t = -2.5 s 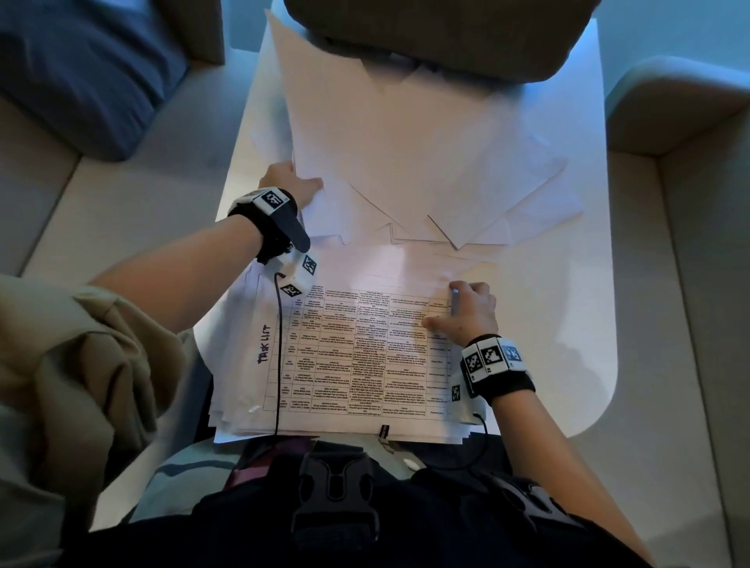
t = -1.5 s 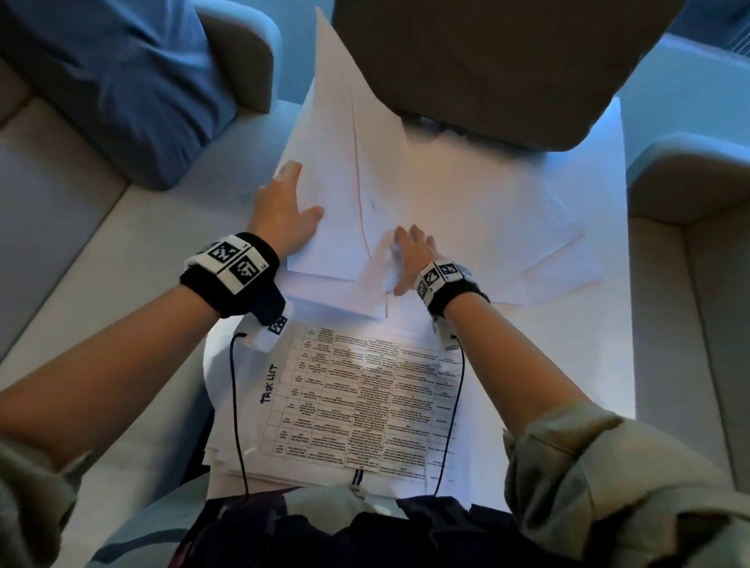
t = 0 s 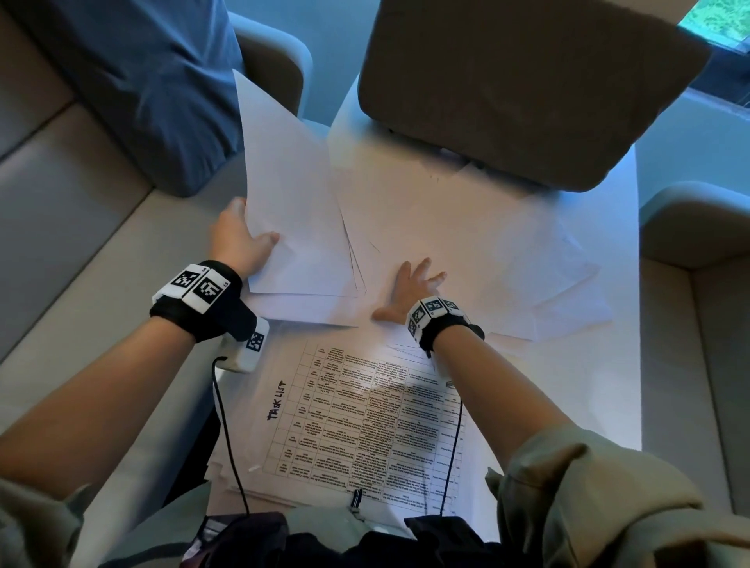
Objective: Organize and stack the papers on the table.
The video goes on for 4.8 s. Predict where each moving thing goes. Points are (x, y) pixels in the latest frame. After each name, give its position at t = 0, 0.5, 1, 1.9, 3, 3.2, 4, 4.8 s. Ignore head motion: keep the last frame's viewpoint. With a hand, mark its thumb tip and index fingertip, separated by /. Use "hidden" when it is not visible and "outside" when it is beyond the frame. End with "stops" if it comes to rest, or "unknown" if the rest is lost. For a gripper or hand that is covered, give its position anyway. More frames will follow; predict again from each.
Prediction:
bunch of white paper sheets: (299, 211) (289, 215) (312, 226) (312, 248) (339, 214) (331, 217) (329, 230) (323, 268)
left hand: (276, 231)/(256, 212) (266, 235)/(246, 212) (281, 234)/(290, 206) (289, 252)/(282, 213) (303, 226)/(313, 218) (297, 228)/(308, 221) (294, 236)/(305, 227) (320, 230)/(317, 252)
right hand: (371, 317)/(408, 264) (427, 282)/(425, 266) (444, 225)/(438, 215) (434, 221)/(416, 215) (442, 317)/(471, 297) (442, 322)/(471, 298) (500, 286)/(485, 287) (386, 337)/(361, 326)

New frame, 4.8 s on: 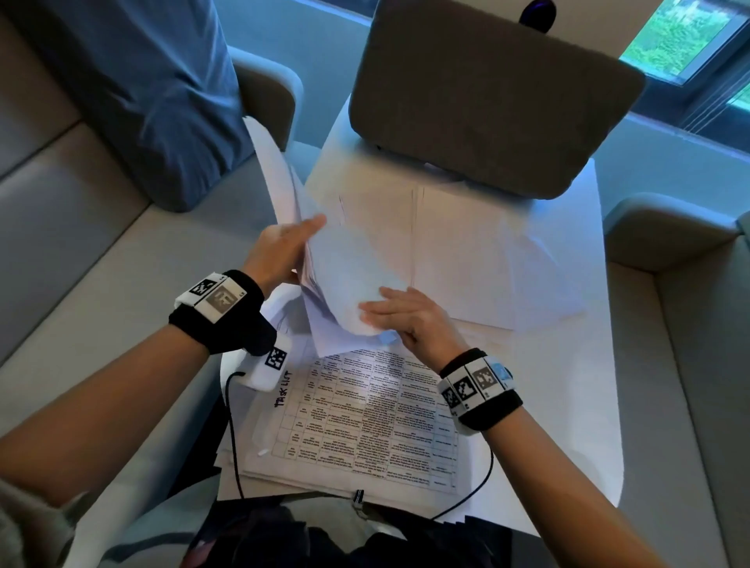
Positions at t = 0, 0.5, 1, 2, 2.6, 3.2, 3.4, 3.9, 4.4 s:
bunch of white paper sheets: (328, 258) (374, 206) (425, 240) (384, 276) (392, 342) (356, 407) (365, 408) (381, 405) (388, 415)
left hand: (326, 222)/(323, 244) (293, 250)/(316, 221) (303, 249)/(337, 241) (327, 273)/(342, 253) (324, 277)/(317, 250) (288, 340)/(307, 311) (314, 374)/(327, 319) (327, 394)/(337, 327) (393, 392)/(381, 343)
right hand: (386, 320)/(363, 310) (386, 334)/(442, 247) (463, 273)/(594, 239) (458, 269)/(476, 262) (498, 336)/(498, 344) (456, 431)/(477, 403) (428, 426)/(463, 381) (469, 404)/(472, 386) (506, 352)/(510, 343)

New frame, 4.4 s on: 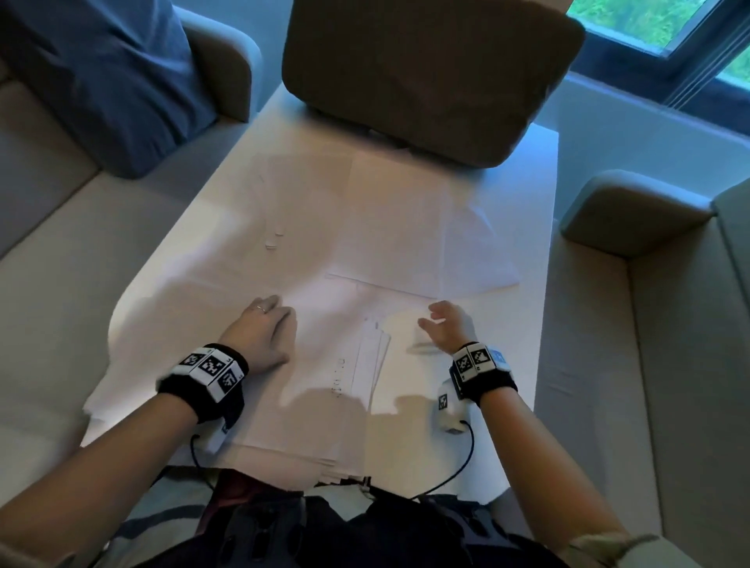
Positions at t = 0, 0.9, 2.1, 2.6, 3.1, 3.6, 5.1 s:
blank white paper sheet: (393, 228) (392, 223) (414, 236) (398, 217) (366, 142) (307, 138) (269, 293)
printed paper sheet: hidden hidden (430, 242) (413, 248) (406, 216) (427, 229) hidden
left hand: (290, 352)/(286, 304) (322, 319)/(324, 284) (377, 269)/(415, 243) (380, 235)/(378, 245) (335, 157)/(338, 143) (258, 122)/(259, 123) (185, 193)/(167, 143)
right hand: (421, 320)/(430, 312) (424, 288)/(443, 282) (426, 265)/(421, 264) (427, 267)/(423, 269) (446, 256)/(456, 252) (459, 259)/(467, 254) (342, 312)/(376, 298)

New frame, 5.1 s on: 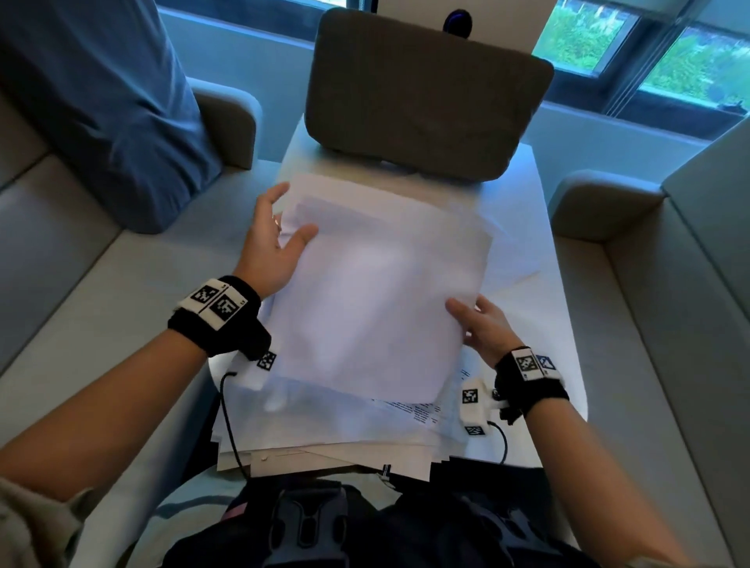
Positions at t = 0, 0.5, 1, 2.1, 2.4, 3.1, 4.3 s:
blank white paper sheet: (375, 299) (386, 378) (366, 373) (359, 371) (344, 393) (355, 382) (355, 382)
bunch of white paper sheets: (506, 255) (506, 255) (506, 255) (506, 255) (506, 255) (506, 255) (429, 221)
left hand: (315, 223)/(292, 187) (312, 347)/(296, 311) (254, 348)/(241, 345) (250, 316)/(251, 331) (247, 306)/(249, 329) (280, 347)/(261, 319) (340, 282)/(332, 272)
right hand: (445, 302)/(449, 293) (464, 375)/(469, 375) (447, 354)/(471, 350) (467, 331)/(460, 325) (441, 360)/(439, 353) (419, 293)/(419, 267) (437, 237)/(437, 243)

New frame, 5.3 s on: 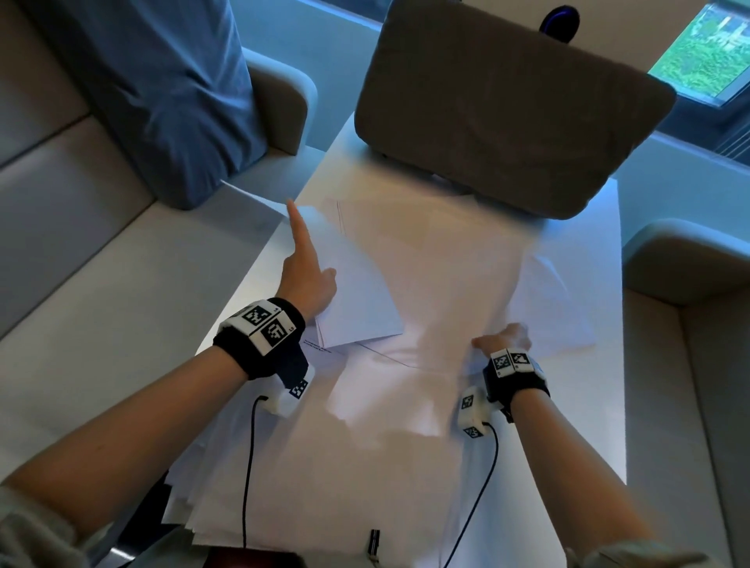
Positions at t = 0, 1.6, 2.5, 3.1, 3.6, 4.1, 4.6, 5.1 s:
bunch of white paper sheets: (346, 281) (337, 297) (367, 296) (333, 256) (326, 269) (333, 252) (336, 234) (375, 256)
left hand: (328, 267)/(290, 202) (314, 261)/(320, 252) (379, 245)/(370, 229) (322, 219)/(325, 229) (310, 227)/(309, 240) (315, 215)/(306, 234) (317, 192)/(307, 214) (380, 222)/(368, 180)
right hand: (477, 340)/(509, 332) (478, 347)/(527, 356) (479, 288)/(475, 264) (428, 299)/(441, 304) (430, 345)/(465, 332) (445, 316)/(450, 310) (512, 278)/(507, 249) (394, 265)/(387, 231)

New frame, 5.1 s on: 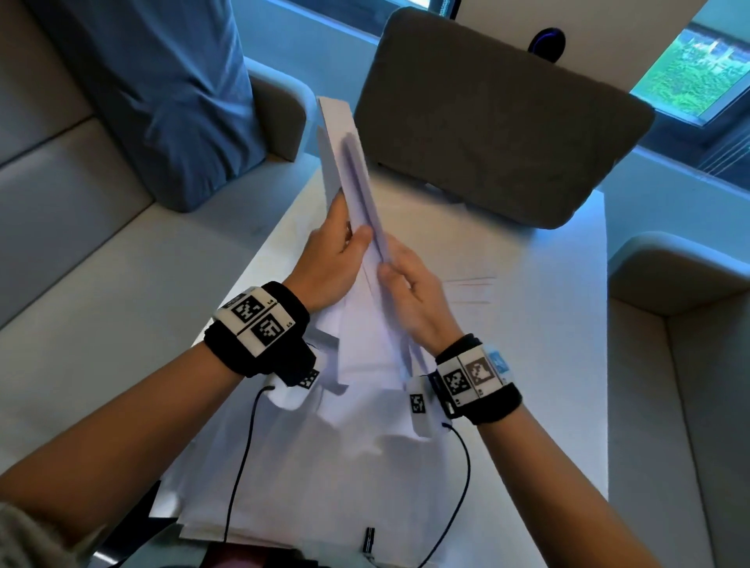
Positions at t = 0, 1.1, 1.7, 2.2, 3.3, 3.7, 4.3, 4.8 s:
bunch of white paper sheets: (366, 258) (361, 249) (387, 311) (353, 395) (309, 423) (303, 419) (334, 391) (372, 379)
left hand: (371, 225)/(360, 186) (326, 216)/(275, 172) (299, 262)/(257, 242) (294, 314)/(284, 312) (283, 335)/(270, 310) (280, 318)/(279, 321) (262, 324)/(251, 332) (245, 323)/(237, 356)
right hand: (384, 266)/(378, 234) (432, 280)/(419, 302) (459, 356)/(456, 334) (435, 414)/(444, 403) (372, 408)/(422, 374) (378, 400)/(405, 392) (452, 351)/(460, 354) (466, 415)/(479, 398)

